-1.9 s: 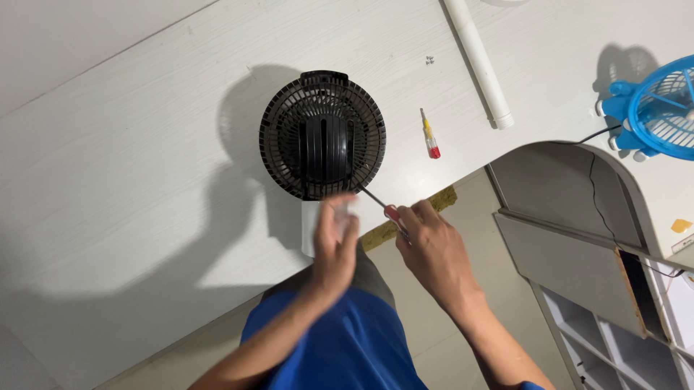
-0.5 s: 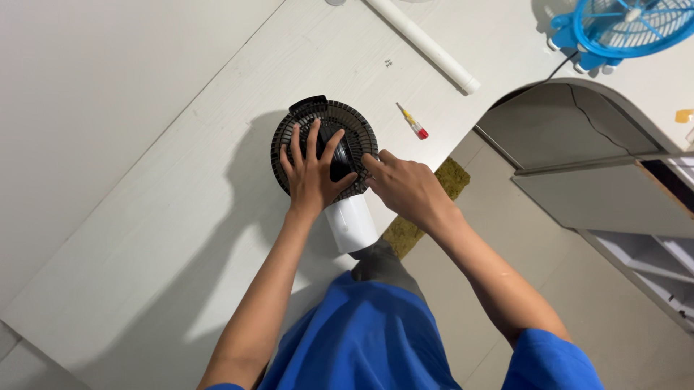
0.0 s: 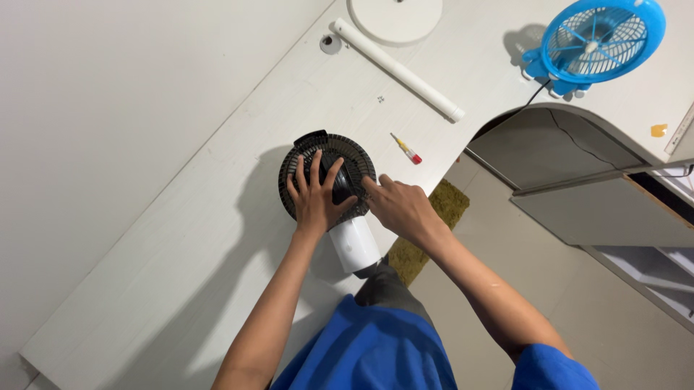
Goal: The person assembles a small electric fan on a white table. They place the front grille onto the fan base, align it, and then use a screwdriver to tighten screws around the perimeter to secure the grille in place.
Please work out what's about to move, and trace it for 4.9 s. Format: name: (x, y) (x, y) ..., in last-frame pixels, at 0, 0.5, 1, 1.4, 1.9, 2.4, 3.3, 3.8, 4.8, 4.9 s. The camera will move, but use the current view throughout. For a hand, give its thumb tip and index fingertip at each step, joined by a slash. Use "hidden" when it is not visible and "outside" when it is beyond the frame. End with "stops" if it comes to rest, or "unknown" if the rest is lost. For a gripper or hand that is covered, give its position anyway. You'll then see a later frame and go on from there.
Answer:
right hand: (371, 202)/(373, 184) (369, 202)/(373, 188) (378, 209)/(372, 184) (377, 204)/(377, 182) (386, 204)/(383, 179) (378, 202)/(380, 180) (369, 205)/(369, 186) (378, 207)/(372, 186) (372, 205)/(367, 188) (373, 206)/(368, 189)

